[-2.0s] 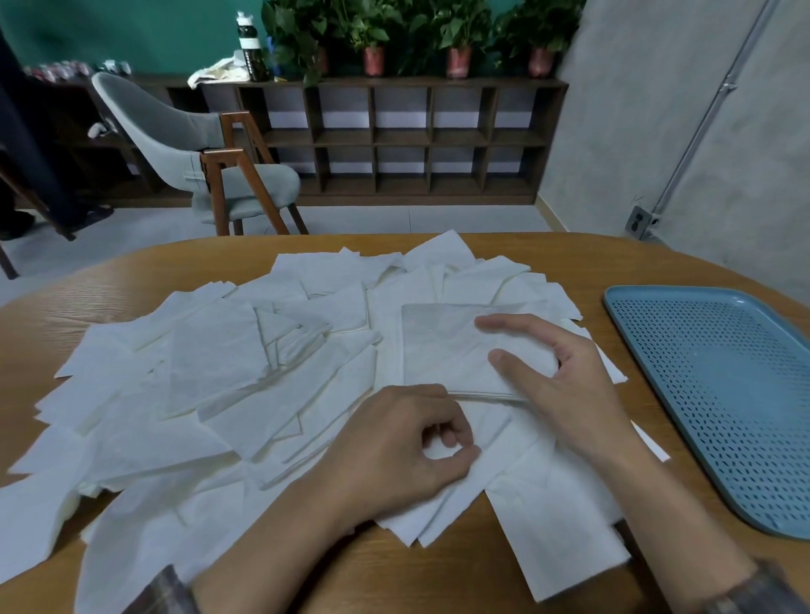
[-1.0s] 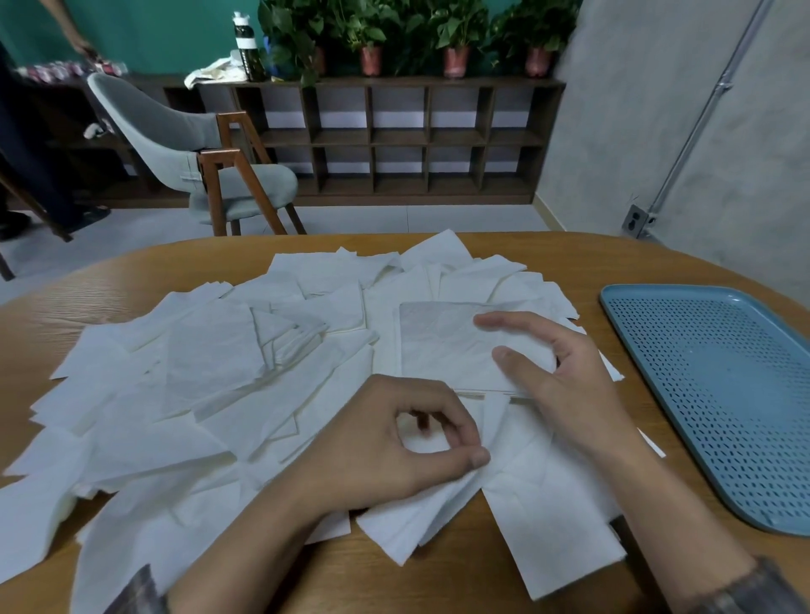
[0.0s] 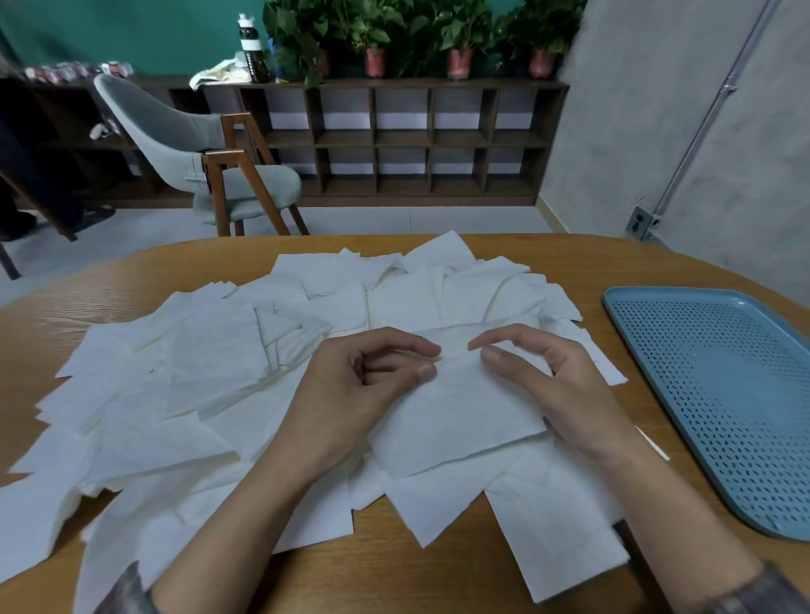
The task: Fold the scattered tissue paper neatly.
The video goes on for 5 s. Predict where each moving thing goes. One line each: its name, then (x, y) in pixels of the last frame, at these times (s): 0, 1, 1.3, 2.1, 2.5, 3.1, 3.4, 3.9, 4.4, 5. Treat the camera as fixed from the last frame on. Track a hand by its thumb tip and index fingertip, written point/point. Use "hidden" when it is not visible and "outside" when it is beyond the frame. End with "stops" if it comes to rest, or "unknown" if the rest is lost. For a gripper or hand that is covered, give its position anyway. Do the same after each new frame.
stack of folded white tissues: (466, 339) (453, 380) (455, 383) (452, 368) (461, 375) (479, 354) (486, 342) (463, 347) (456, 355) (454, 381)
white tissue sheet: (456, 411) (453, 395) (455, 394) (452, 366) (461, 373) hidden hidden hidden hidden hidden
white tissue sheet: (443, 487) (443, 487) (443, 487) (443, 487) (443, 487) (455, 463) (453, 459) (456, 440) (442, 419) (455, 394)
left hand: (429, 371)/(434, 355) (419, 350)/(421, 343) (422, 354)/(431, 349) (415, 345)/(400, 290) (423, 354)/(425, 300) (464, 428)/(432, 402) (447, 422)/(445, 392) (443, 386)/(453, 371) (434, 365)/(427, 340) (423, 337)/(414, 319)
right hand: (477, 350)/(473, 350) (466, 369)/(482, 283) (473, 360)/(484, 283) (480, 352)/(516, 274) (486, 369)/(469, 341) (500, 353)/(485, 323) (514, 346)/(496, 322) (480, 359)/(456, 368) (456, 386)/(449, 309) (486, 345)/(501, 267)

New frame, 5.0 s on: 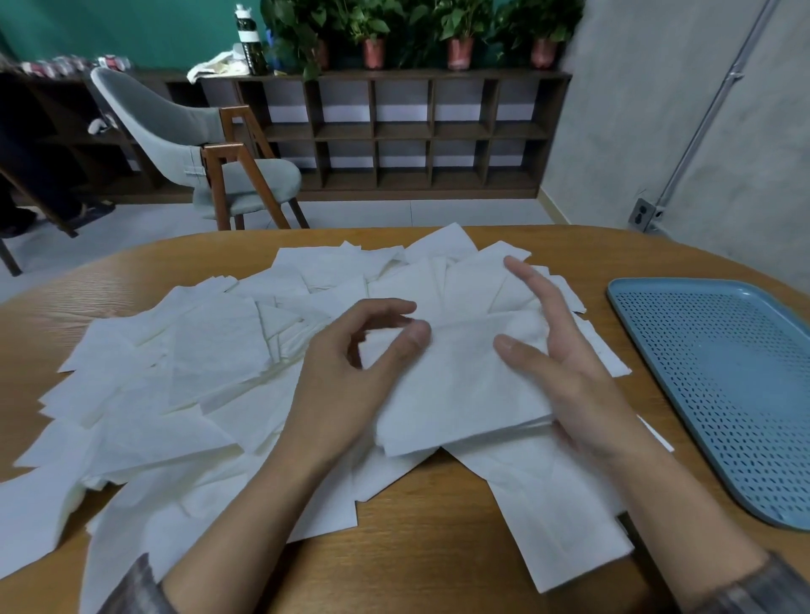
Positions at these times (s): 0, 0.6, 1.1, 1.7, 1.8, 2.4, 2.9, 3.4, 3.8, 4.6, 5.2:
stack of folded white tissues: (458, 373) (466, 360) (484, 337) (476, 318) (463, 306) (474, 316) (472, 354) (469, 352) (455, 372) (461, 380) (471, 351)
white tissue sheet: (461, 385) (468, 360) hidden hidden hidden hidden hidden hidden hidden hidden hidden
white tissue sheet: (500, 453) (500, 453) (507, 432) (482, 369) (476, 360) (475, 389) (447, 423) (441, 418) (450, 397) (461, 380) hidden
left hand: (426, 329)/(417, 311) (437, 353)/(423, 293) (490, 447)/(491, 425) (441, 353)/(443, 374) (427, 335)/(433, 357) (453, 371)/(428, 291) (445, 373)/(438, 368) (442, 365)/(438, 363) (425, 335)/(415, 316) (426, 352)/(438, 326) (487, 479)/(497, 441)
right hand: (490, 337)/(505, 258) (489, 358)/(474, 335) (510, 341)/(492, 318) (509, 341)/(492, 321) (505, 337)/(491, 322) (496, 337)/(490, 344) (464, 381)/(454, 308) (453, 388)/(459, 293) (472, 364)/(483, 271) (487, 377)/(466, 351) (496, 349)/(479, 326)

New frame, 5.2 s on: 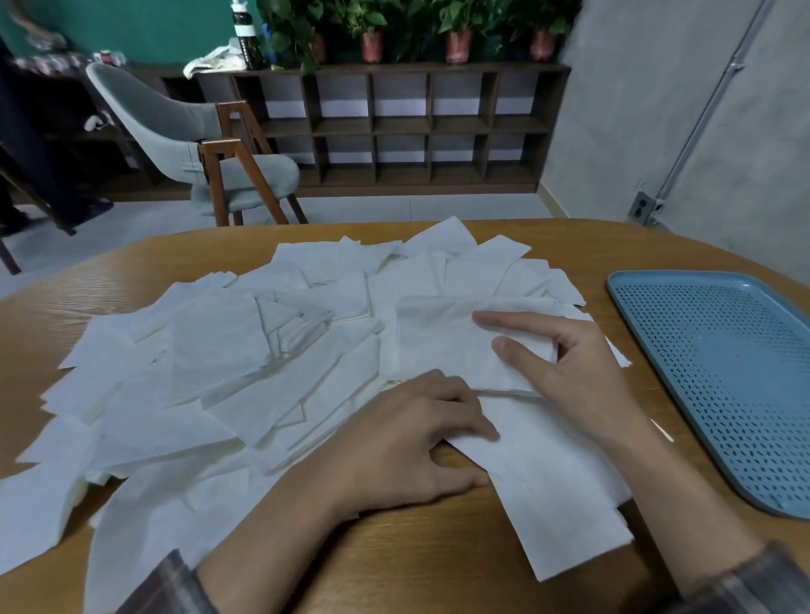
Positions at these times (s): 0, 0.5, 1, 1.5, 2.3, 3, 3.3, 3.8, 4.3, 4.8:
stack of folded white tissues: (471, 344) (472, 343) (483, 326) (464, 379) (468, 357) (468, 348) (477, 339) (476, 343) (469, 355) (460, 363)
white tissue sheet: (542, 456) (550, 447) (473, 382) (454, 350) (468, 353) (469, 346) hidden hidden hidden hidden
white tissue sheet: hidden hidden (550, 485) (550, 485) (550, 485) (550, 485) (550, 485) (547, 467) (462, 384) (456, 382)
left hand: (487, 471)/(497, 433) (469, 407)/(475, 403) (438, 347)/(448, 341) (418, 337)/(407, 301) (432, 346)/(416, 318) (445, 358)/(418, 269) (495, 473)/(505, 435) (482, 414)/(487, 414) (427, 350)/(436, 344) (420, 343)/(422, 335)
right hand: (496, 341)/(479, 319) (501, 341)/(480, 317) (503, 336)/(472, 350) (497, 334)/(483, 308) (491, 336)/(499, 264) (495, 346)/(484, 317) (502, 337)/(488, 311) (508, 340)/(487, 314) (479, 345)/(472, 347) (477, 355)/(465, 337)

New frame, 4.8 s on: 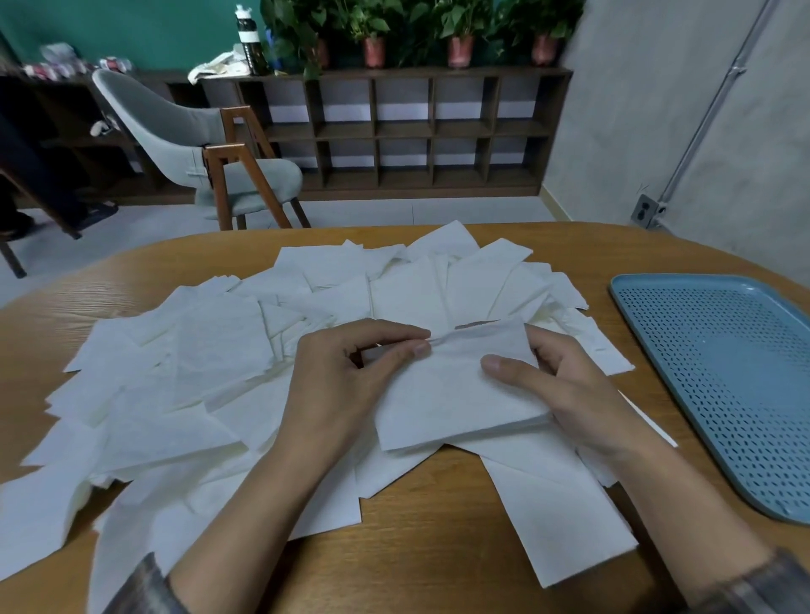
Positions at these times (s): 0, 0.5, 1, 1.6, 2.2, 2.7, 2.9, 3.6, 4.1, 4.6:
stack of folded white tissues: (462, 367) (460, 371) (459, 365) (473, 359) (476, 355) (475, 356) (476, 355) (457, 330) (462, 366) (476, 356)
white tissue sheet: (458, 386) (460, 388) (459, 365) (473, 358) hidden hidden hidden hidden hidden hidden
white tissue sheet: (516, 451) (516, 451) (516, 451) (516, 451) (519, 433) (522, 440) (524, 433) (500, 389) (463, 381) (478, 356)
left hand: (422, 347)/(424, 339) (425, 347)/(428, 335) (434, 345)/(416, 282) (448, 365)/(436, 298) (472, 420)/(479, 413) (472, 432)/(478, 426) (471, 428)/(477, 425) (440, 361)/(448, 359) (422, 347)/(423, 332) (437, 339)/(422, 285)
right hand: (479, 359)/(467, 341) (487, 338)/(465, 297) (504, 327)/(503, 271) (493, 355)/(481, 328) (500, 349)/(484, 326) (506, 351)/(485, 327) (505, 351)/(484, 327) (547, 304)/(484, 332) (489, 348)/(471, 304) (514, 328)/(526, 248)

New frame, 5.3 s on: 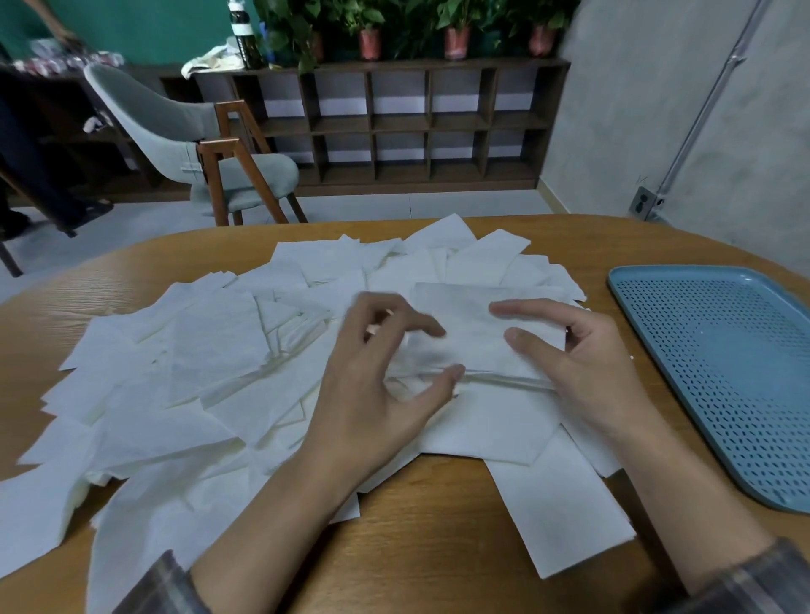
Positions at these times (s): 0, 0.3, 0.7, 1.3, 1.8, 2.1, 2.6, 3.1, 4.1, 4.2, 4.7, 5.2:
stack of folded white tissues: (483, 333) (482, 332) (484, 332) (473, 357) (464, 360) (465, 358) (470, 354) (455, 343) (478, 337) (477, 338) (466, 328) (466, 326)
white tissue sheet: (491, 424) (495, 426) (472, 408) (468, 342) (457, 351) (464, 358) (467, 351) (453, 339) hidden hidden hidden hidden
white tissue sheet: (556, 500) (556, 500) (556, 500) (556, 500) (556, 500) (556, 500) (556, 500) (556, 500) (551, 469) (552, 464) (536, 405) (451, 385)
left hand: (458, 370)/(439, 332) (491, 452)/(479, 412) (457, 385)/(462, 395) (418, 331)/(430, 366) (418, 334)/(426, 328) (428, 343)/(430, 332) (412, 315)/(394, 289) (422, 335)/(401, 281) (497, 448)/(501, 447) (489, 435)/(494, 436) (460, 383)/(469, 385) (428, 344)/(427, 335)
right hand: (508, 335)/(493, 312) (509, 333)/(495, 312) (513, 333)/(496, 312) (501, 325)/(486, 327) (493, 336)/(478, 322) (492, 333)/(479, 302) (494, 326)/(507, 254) (512, 351)/(483, 313) (507, 336)/(491, 319) (507, 336)/(491, 319) (506, 333)/(492, 327) (488, 346)/(468, 334)

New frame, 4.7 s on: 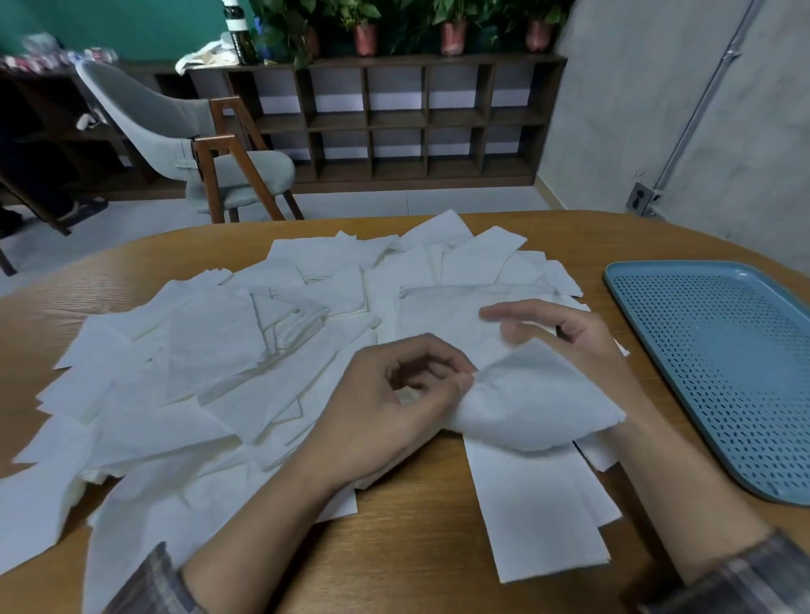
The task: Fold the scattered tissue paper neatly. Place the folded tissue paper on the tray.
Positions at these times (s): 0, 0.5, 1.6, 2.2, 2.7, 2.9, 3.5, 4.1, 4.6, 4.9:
stack of folded white tissues: (463, 324) (463, 322) (457, 359) (457, 354) (516, 319) (603, 311) (707, 274) (686, 283) (687, 284) (671, 289)
white tissue sheet: (532, 399) (452, 380) (455, 357) hidden hidden hidden hidden hidden hidden hidden
left hand: (457, 379)/(466, 380) (424, 340)/(424, 331) (422, 301)/(417, 274) (441, 364)/(436, 321) (492, 335)/(472, 261) (560, 325)/(558, 273) (657, 280)/(650, 255) (653, 289)/(635, 272) (671, 275)/(648, 248) (669, 296)/(635, 260)
right hand: (503, 329)/(489, 322) (485, 342)/(465, 329) (487, 319)/(501, 252) (473, 363)/(460, 322) (535, 331)/(528, 274) (617, 335)/(615, 265) (731, 292)/(732, 249) (716, 292)/(709, 259) (701, 268)/(696, 229) (682, 288)/(677, 253)

